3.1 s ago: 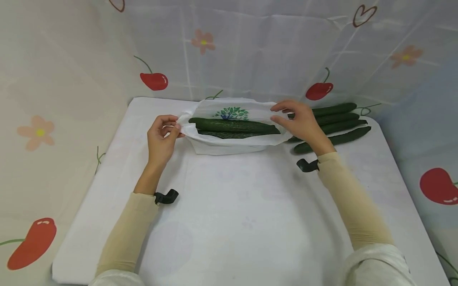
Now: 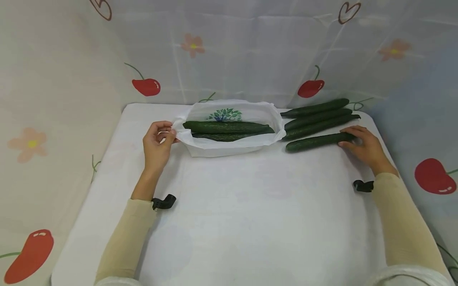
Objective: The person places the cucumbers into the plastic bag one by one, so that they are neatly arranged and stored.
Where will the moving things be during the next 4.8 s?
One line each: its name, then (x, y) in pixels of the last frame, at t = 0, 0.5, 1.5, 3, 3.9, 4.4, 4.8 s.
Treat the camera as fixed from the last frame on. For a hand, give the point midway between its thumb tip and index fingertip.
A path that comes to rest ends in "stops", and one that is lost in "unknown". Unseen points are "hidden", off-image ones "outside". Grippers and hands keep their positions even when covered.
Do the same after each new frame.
dark green cucumber: (323, 141) (324, 141) (322, 138) (296, 122) (266, 116) (253, 116) (245, 116)
right hand: (343, 138) (344, 138) (344, 138) (321, 124) (294, 115) (279, 114) (269, 114)

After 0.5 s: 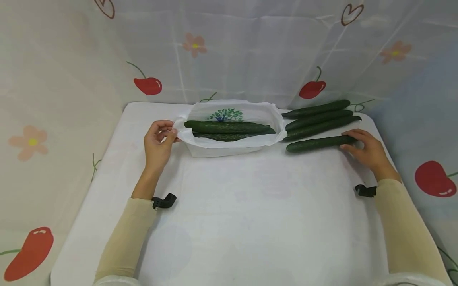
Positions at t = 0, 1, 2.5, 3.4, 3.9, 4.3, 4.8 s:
dark green cucumber: (325, 142) (323, 139) (297, 123) (267, 116) (254, 117) (246, 116) (238, 114)
right hand: (344, 140) (345, 139) (322, 125) (295, 115) (281, 115) (271, 114) (260, 115)

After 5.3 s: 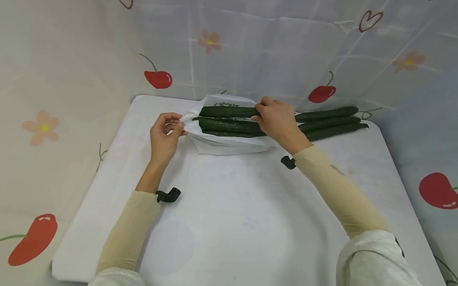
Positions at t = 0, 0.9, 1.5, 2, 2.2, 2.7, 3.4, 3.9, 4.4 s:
dark green cucumber: (242, 112) (240, 118) (241, 120) (241, 121) (241, 125) stops
dark green cucumber: (330, 132) (330, 132) (330, 132) (330, 132) (330, 132) (330, 132) (326, 133) (327, 136) (329, 141)
right hand: (256, 114) (253, 118) (265, 126) (269, 127) (283, 127) (322, 133) (341, 131) (343, 133) (346, 138)

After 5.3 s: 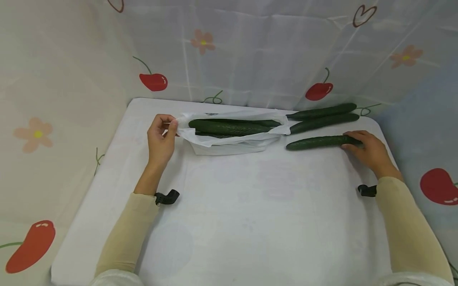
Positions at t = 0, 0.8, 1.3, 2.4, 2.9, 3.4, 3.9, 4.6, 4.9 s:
dark green cucumber: (326, 141) (332, 139) (331, 137) (315, 127) (299, 126) (279, 120) (261, 119) (238, 117) (234, 117)
right hand: (345, 140) (352, 139) (351, 138) (337, 131) (323, 128) (304, 123) (288, 120) (264, 119) (257, 119)

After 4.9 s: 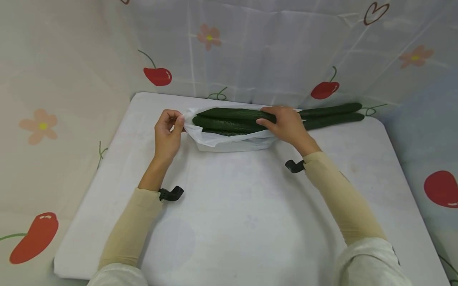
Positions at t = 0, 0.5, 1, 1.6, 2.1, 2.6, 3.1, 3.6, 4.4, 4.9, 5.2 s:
right hand: (261, 117) (255, 116) (257, 116) (279, 121) (289, 126) (298, 120) (318, 119) (291, 131) (321, 121) (342, 118) (344, 118)

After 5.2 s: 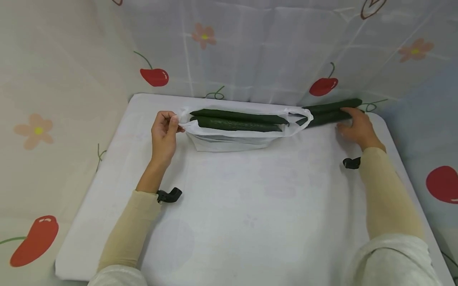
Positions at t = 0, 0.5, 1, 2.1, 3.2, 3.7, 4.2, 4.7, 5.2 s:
dark green cucumber: (328, 118) (328, 125) (329, 126) (338, 130) (356, 119) (351, 112) (330, 109) (301, 109) (273, 115)
right hand: (343, 115) (339, 123) (337, 125) (348, 128) (373, 126) (369, 119) (352, 113) (326, 112) (299, 115)

